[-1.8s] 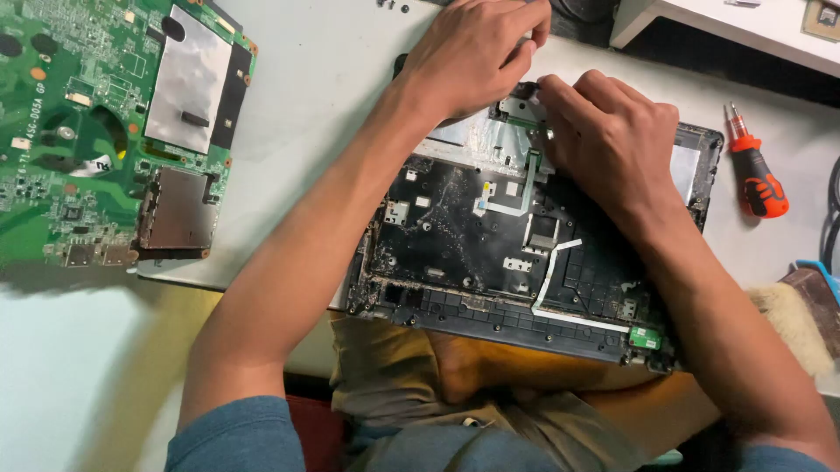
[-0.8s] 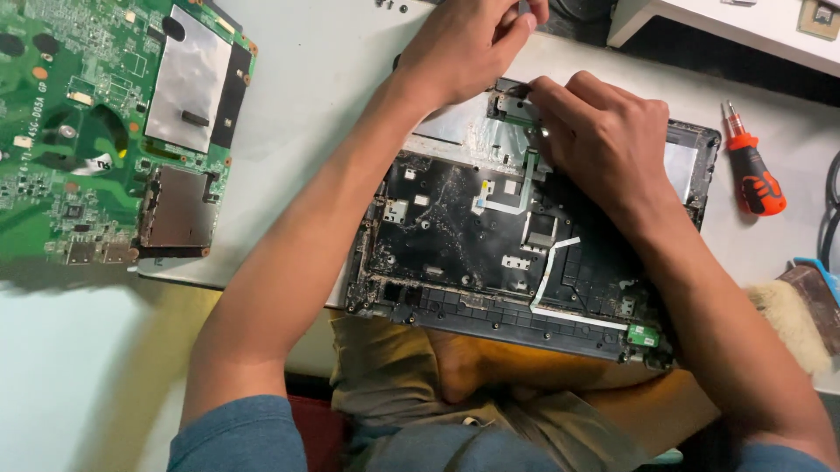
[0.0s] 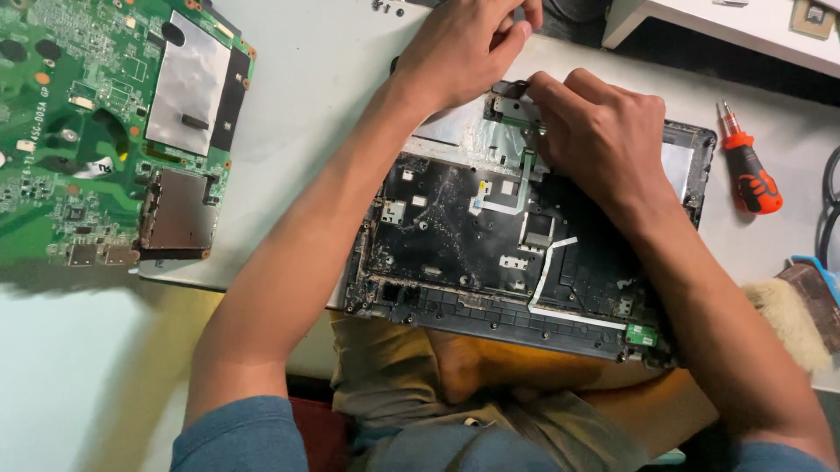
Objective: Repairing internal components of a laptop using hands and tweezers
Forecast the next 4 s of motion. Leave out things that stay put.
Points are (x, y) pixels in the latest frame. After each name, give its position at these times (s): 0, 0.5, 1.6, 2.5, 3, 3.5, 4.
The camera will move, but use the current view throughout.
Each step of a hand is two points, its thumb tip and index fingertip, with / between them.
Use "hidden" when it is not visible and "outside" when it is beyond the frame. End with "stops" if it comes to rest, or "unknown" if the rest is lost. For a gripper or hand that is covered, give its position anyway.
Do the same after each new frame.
right hand: (555, 89)/(541, 97) (550, 96)/(545, 106) (549, 118)/(547, 112) (564, 116)/(547, 110) (558, 106)/(541, 107) (550, 98)/(547, 109) (548, 97)/(540, 113)

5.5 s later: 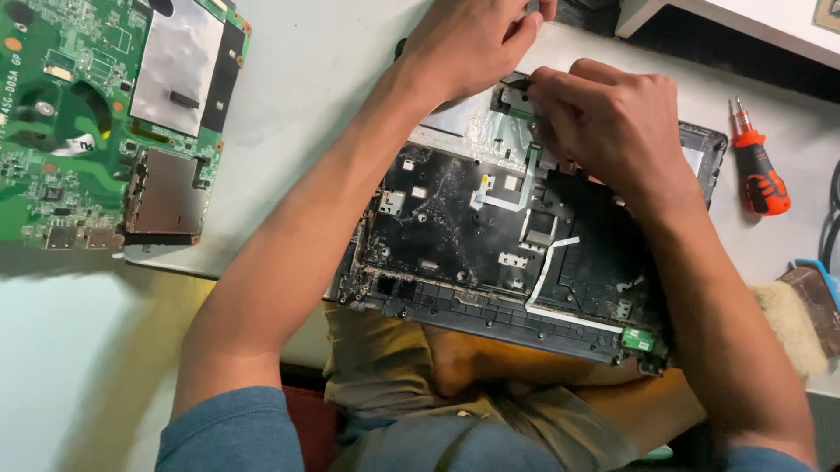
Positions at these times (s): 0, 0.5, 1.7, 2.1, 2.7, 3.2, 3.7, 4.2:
black curved-tip tweezers: hidden hidden (575, 60) (575, 55) (570, 67) (564, 69) (591, 77) (532, 83)
left hand: (532, 17)/(541, 17) (531, 15)/(539, 19) (537, 9)/(541, 14) (538, 10)/(538, 16) outside/(540, 8) stops
right hand: (545, 82)/(542, 98) (559, 79)/(552, 96) (524, 77)/(564, 82) (528, 74)/(562, 81) (527, 83)/(551, 44) (520, 83)/(541, 50) (565, 80)/(583, 56) (548, 78)/(544, 91)

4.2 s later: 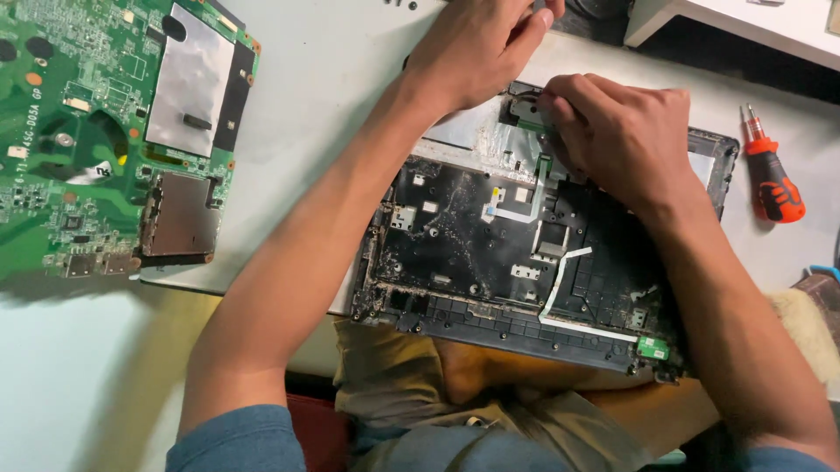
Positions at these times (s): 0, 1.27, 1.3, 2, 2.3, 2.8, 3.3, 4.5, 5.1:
right hand: (557, 88)/(552, 101) (563, 85)/(556, 98) (560, 83)/(556, 99) (558, 82)/(558, 106) (563, 88)/(558, 113) (550, 94)/(550, 110) (557, 94)/(552, 110) (573, 85)/(571, 109) (563, 87)/(560, 108)

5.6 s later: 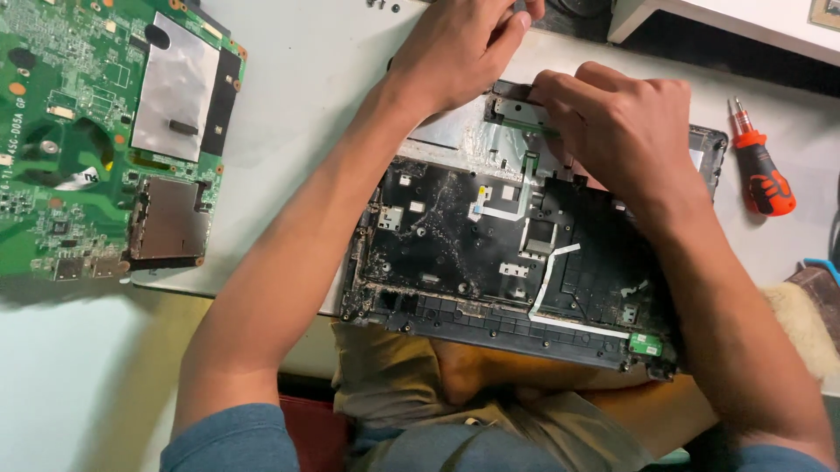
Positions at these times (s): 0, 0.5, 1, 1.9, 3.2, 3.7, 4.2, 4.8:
left hand: (521, 15)/(530, 18) (525, 13)/(533, 15) (520, 18)/(528, 20) (522, 13)/(533, 16) (524, 4)/(503, 30) (526, 5)/(492, 32) (526, 4)/(491, 31) (529, 4)/(535, 12)
right hand: (554, 82)/(548, 99) (560, 78)/(550, 100) (549, 81)/(547, 99) (547, 87)/(528, 104) (535, 84)/(531, 95) (550, 85)/(546, 108) (539, 83)/(530, 94) (556, 80)/(564, 108)

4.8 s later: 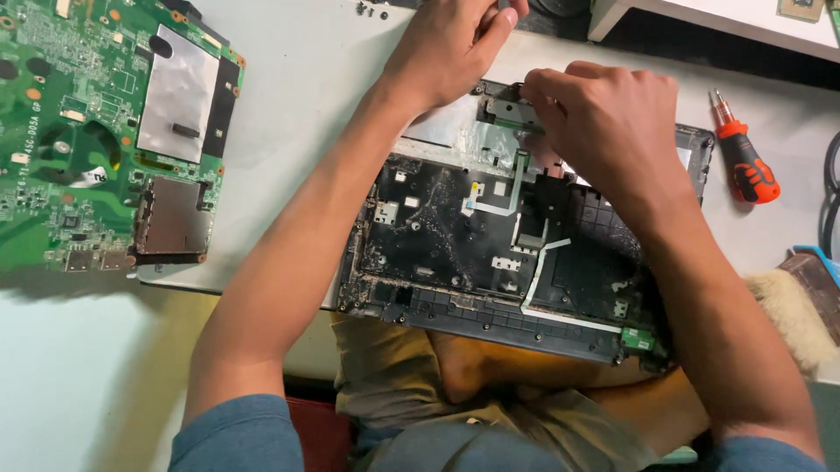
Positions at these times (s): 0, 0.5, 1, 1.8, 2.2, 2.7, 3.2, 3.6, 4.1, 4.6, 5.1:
black curved-tip tweezers: (520, 89) (703, 36) (627, 88) (565, 97) (557, 99) (561, 97) (558, 93) (556, 92) hidden hidden hidden
left hand: (509, 11)/(517, 18) (512, 10)/(517, 18) (523, 10)/(511, 23) (523, 56)/(508, 63) (526, 57)/(509, 61) stops
right hand: (541, 81)/(550, 108) (665, 28)/(678, 27) (610, 90)/(609, 80) (575, 93)/(574, 100) (584, 100)/(570, 108) (577, 90)/(574, 104) (582, 90)/(573, 105) (580, 94)/(570, 101) (568, 99)/(561, 106) (569, 94)/(564, 97) (572, 107)/(565, 99)

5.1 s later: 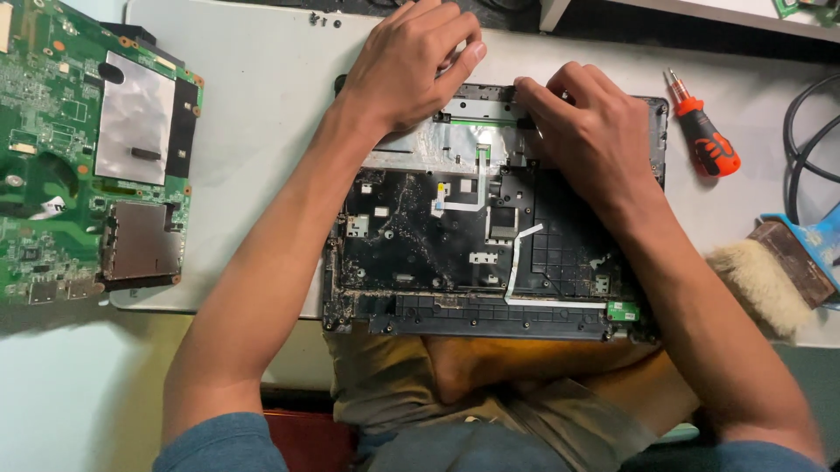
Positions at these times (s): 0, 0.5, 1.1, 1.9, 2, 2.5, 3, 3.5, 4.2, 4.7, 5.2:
right hand: (533, 97)/(524, 89) (533, 85)/(524, 94) (530, 93)/(526, 99) (518, 98)/(518, 89) (530, 96)/(527, 86) (523, 93)/(523, 96) (543, 90)/(533, 103) (548, 83)/(537, 96) (547, 79)/(544, 103) (553, 76)/(550, 102) (543, 90)/(539, 103)

